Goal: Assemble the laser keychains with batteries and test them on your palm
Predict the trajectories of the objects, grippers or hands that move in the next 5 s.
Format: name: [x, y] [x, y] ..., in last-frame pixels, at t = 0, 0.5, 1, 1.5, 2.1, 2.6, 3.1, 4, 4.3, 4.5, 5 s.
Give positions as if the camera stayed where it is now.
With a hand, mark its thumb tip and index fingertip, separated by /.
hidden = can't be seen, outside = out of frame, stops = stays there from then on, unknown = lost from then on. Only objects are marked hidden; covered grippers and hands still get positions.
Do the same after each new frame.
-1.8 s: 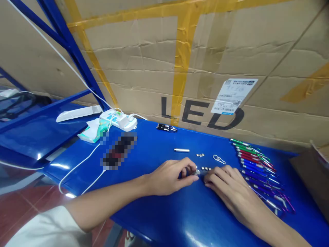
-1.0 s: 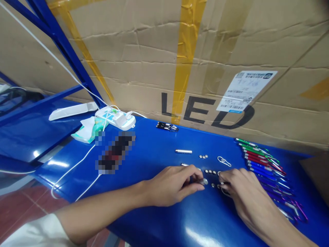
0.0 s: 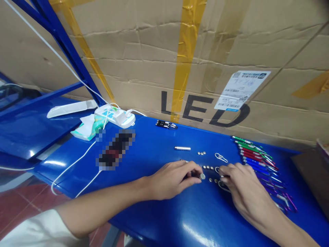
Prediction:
silver button battery: hidden hidden hidden [214, 165] [218, 165] [213, 168] [210, 169] [204, 178] [204, 181] [204, 181] hidden
right hand: [225, 174]/[219, 179] [219, 176]/[215, 178] [220, 177]/[208, 172] [219, 166]/[211, 160] [220, 167]/[218, 166] [215, 170]/[212, 166] [214, 172]/[211, 165] [210, 182]/[206, 180] [211, 186]/[205, 184] [212, 187]/[205, 186] [226, 174]/[220, 171]

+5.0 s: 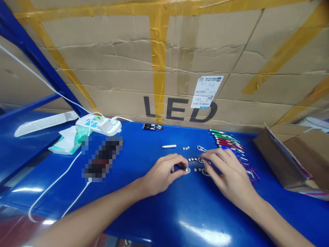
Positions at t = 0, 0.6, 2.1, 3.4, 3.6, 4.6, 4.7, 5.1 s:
silver button battery: [195, 170] [196, 171] [203, 160] [200, 165] [201, 165] [214, 156] [215, 155] [217, 154]
right hand: [204, 161]/[200, 159] [196, 170]/[197, 174] [203, 162]/[201, 162] [202, 163]/[201, 166] [202, 163]/[203, 166] [212, 151]/[213, 158] [213, 151]/[213, 157] [215, 150]/[215, 156]

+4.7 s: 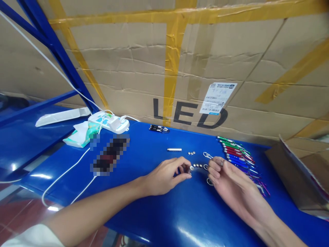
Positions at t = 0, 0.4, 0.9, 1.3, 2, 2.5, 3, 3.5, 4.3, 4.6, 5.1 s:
silver laser pointer barrel: [189, 169] [190, 171] [192, 172] [192, 171] [194, 176] [192, 177] [192, 176] [193, 174] [189, 175] [190, 172] [188, 165]
silver button battery: [223, 163] [224, 162] [218, 165] [210, 169] [198, 172] [195, 176] [195, 174] [197, 173] [192, 175] hidden hidden
left hand: [192, 177]/[191, 170] [193, 178]/[191, 172] [193, 180]/[192, 173] [194, 181]/[192, 174] [196, 185]/[194, 177] [194, 184]/[194, 177] [194, 183]/[194, 176] [195, 181]/[194, 175] [193, 180]/[194, 176] [192, 176]/[193, 172] [190, 169]/[191, 164]
right hand: [221, 159]/[220, 165] [223, 158]/[222, 164] [218, 160]/[216, 166] [210, 167]/[210, 173] [203, 179]/[197, 174] [199, 178]/[197, 175] [200, 178]/[197, 175] [203, 179]/[200, 177] [199, 182]/[192, 179] [212, 170]/[209, 172] [211, 179]/[214, 184]

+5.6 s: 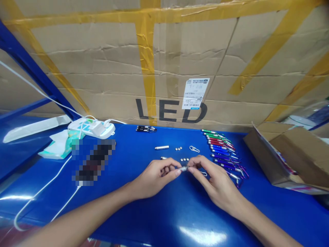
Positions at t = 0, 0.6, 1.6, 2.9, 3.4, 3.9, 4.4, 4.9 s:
silver laser pointer barrel: [179, 170] [175, 173] [181, 174] [177, 174] [179, 177] [181, 171] [180, 171] [173, 163]
small silver end cap: [187, 168] [185, 173] [186, 173] [184, 173] [184, 176] [187, 171] [185, 171] [180, 163]
left hand: [181, 171]/[182, 171] [181, 172]/[180, 181] [183, 177]/[177, 176] [182, 177]/[181, 178] [183, 181]/[176, 181] [176, 172]/[178, 171] [177, 174]/[174, 171] [174, 167]/[176, 163]
right hand: [190, 168]/[188, 169] [190, 176]/[185, 177] [184, 170]/[187, 177] [184, 171]/[187, 177] [181, 173]/[187, 184] [187, 168]/[190, 178] [187, 170]/[186, 175] [200, 162]/[202, 165]

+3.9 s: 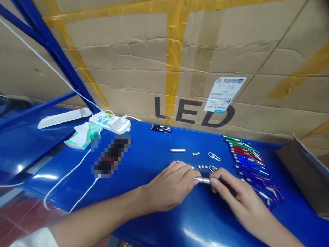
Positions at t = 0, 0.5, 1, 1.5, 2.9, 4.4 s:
silver laser pointer barrel: [202, 180] [200, 180] [193, 170] [194, 169] [200, 177] [198, 179]
silver carabiner clip: [223, 186] [223, 186] [223, 186] [215, 186] [206, 176] [211, 176]
small silver end cap: [209, 181] [206, 180] [201, 171] [201, 167] [206, 174] [207, 179]
left hand: [198, 182]/[198, 179] [197, 183]/[193, 178] [194, 174]/[196, 170] [196, 175]/[198, 168] [202, 180]/[204, 175] [200, 181]/[203, 179]
right hand: [210, 179]/[211, 189] [209, 181]/[207, 185] [224, 173]/[224, 176] [220, 187]/[219, 188] [210, 187]/[196, 176] [216, 186]/[206, 166]

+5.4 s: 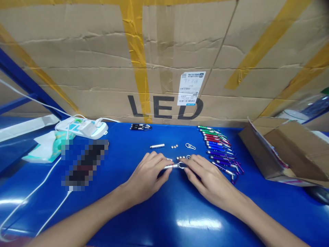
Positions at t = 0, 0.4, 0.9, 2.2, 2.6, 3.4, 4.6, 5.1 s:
silver laser pointer barrel: [171, 166] [170, 172] [170, 173] [169, 178] stops
silver carabiner clip: [183, 165] [182, 170] [182, 172] [185, 178] stops
small silver end cap: [177, 165] [176, 171] [177, 173] [177, 177] stops
left hand: [170, 169]/[174, 166] [170, 172]/[174, 171] [171, 175]/[174, 171] [162, 162]/[151, 174] [148, 162]/[141, 169] [155, 149]/[146, 156] [144, 164]/[156, 166] [146, 162]/[153, 164]
right hand: [186, 169]/[178, 162] [185, 172]/[179, 168] [183, 173]/[180, 172] [193, 158]/[201, 166] [203, 157]/[202, 168] [198, 148]/[202, 154] [220, 156]/[208, 150] [207, 159]/[196, 163]

